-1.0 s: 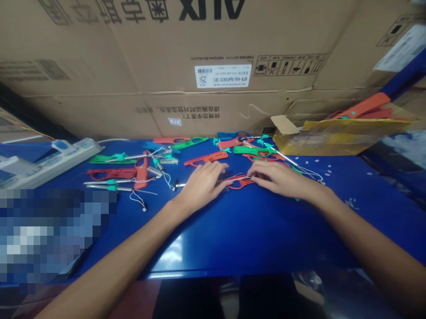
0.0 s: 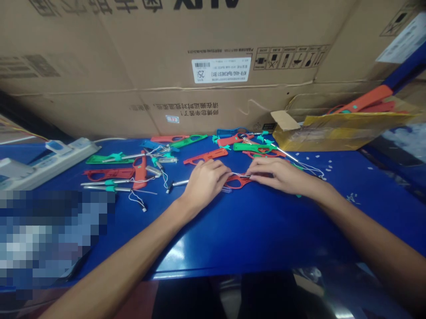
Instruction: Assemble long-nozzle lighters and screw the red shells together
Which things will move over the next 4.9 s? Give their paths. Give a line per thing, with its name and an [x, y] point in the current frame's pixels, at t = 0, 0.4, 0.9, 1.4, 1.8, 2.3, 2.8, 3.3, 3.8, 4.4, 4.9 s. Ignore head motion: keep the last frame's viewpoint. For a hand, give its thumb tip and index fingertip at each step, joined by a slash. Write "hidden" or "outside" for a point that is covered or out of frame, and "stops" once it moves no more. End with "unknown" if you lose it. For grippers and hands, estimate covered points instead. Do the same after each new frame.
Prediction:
left hand: [231, 173]/[230, 176] [228, 172]/[229, 175] [216, 176]/[212, 175] [212, 181]/[214, 182] [214, 180]/[216, 182] [217, 179]/[220, 179] [222, 182]/[220, 184] [221, 182]/[219, 183] stops

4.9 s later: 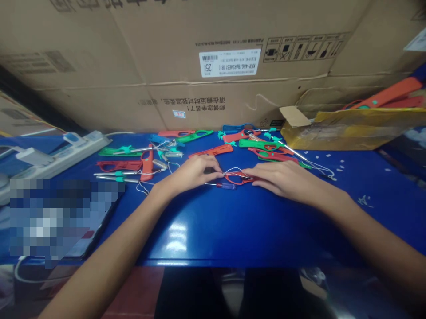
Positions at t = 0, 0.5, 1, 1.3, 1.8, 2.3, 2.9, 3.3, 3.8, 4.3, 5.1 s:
left hand: [223, 175]/[222, 176] [231, 179]/[228, 176] [233, 179]/[230, 179] [234, 179]/[232, 180] [233, 176]/[230, 176] [231, 176]/[229, 173] [232, 177]/[229, 177] [232, 176]/[230, 178] [231, 176]/[229, 177] [231, 176]/[229, 177] [227, 187]/[221, 183]
right hand: [255, 181]/[241, 175] [248, 184]/[238, 180] [247, 184]/[237, 181] [246, 183]/[237, 181] [254, 182]/[244, 185] [247, 172]/[241, 168] [245, 175]/[241, 177] [245, 175]/[240, 178] [253, 176]/[248, 175] [253, 176]/[249, 176] [256, 180]/[250, 179]

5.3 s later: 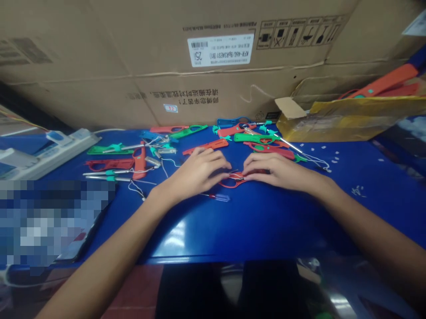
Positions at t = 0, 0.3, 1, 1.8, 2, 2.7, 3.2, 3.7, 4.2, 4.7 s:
right hand: [247, 179]/[241, 180] [246, 181]/[235, 181] [246, 179]/[235, 183] [243, 183]/[231, 179] [242, 183]/[232, 179] [242, 182]/[234, 183] [243, 181]/[233, 183] [242, 181]/[234, 182] [242, 182]/[234, 181] [240, 185]/[230, 182]

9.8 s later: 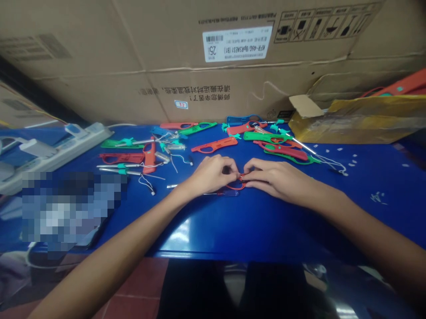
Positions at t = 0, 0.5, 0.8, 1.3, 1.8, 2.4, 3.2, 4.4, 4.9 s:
red lighter shell with metal nozzle and wires: [238, 182] [240, 178] [238, 179] [240, 179] [241, 179] [253, 187] stops
left hand: [237, 175]/[237, 178] [240, 171]/[237, 170] [238, 171]/[238, 172] [239, 173]/[238, 174] [234, 172]/[237, 174] [251, 173]/[252, 175] [229, 188]/[237, 182] [232, 186]/[233, 181] [233, 185]/[235, 184]
right hand: [248, 184]/[241, 183] [252, 182]/[237, 182] [251, 181]/[238, 179] [257, 184]/[242, 181] [255, 189]/[244, 183] [268, 202]/[259, 190] [269, 198]/[256, 190] stops

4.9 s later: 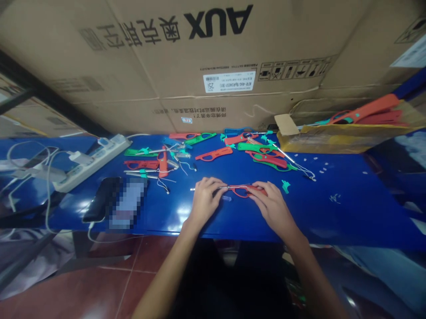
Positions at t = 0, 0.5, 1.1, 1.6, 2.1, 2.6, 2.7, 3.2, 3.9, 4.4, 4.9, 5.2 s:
left hand: [227, 188]/[228, 187] [228, 188]/[230, 187] [227, 189]/[229, 189] [228, 190]/[229, 187] [229, 190]/[229, 187] [228, 190]/[229, 188] [228, 190]/[230, 188] [232, 193]/[238, 187] [234, 192]/[237, 189] [235, 195]/[238, 191] stops
right hand: [252, 197]/[245, 189] [252, 196]/[244, 189] [248, 199]/[244, 188] [241, 201]/[239, 187] [242, 200]/[239, 186] stops

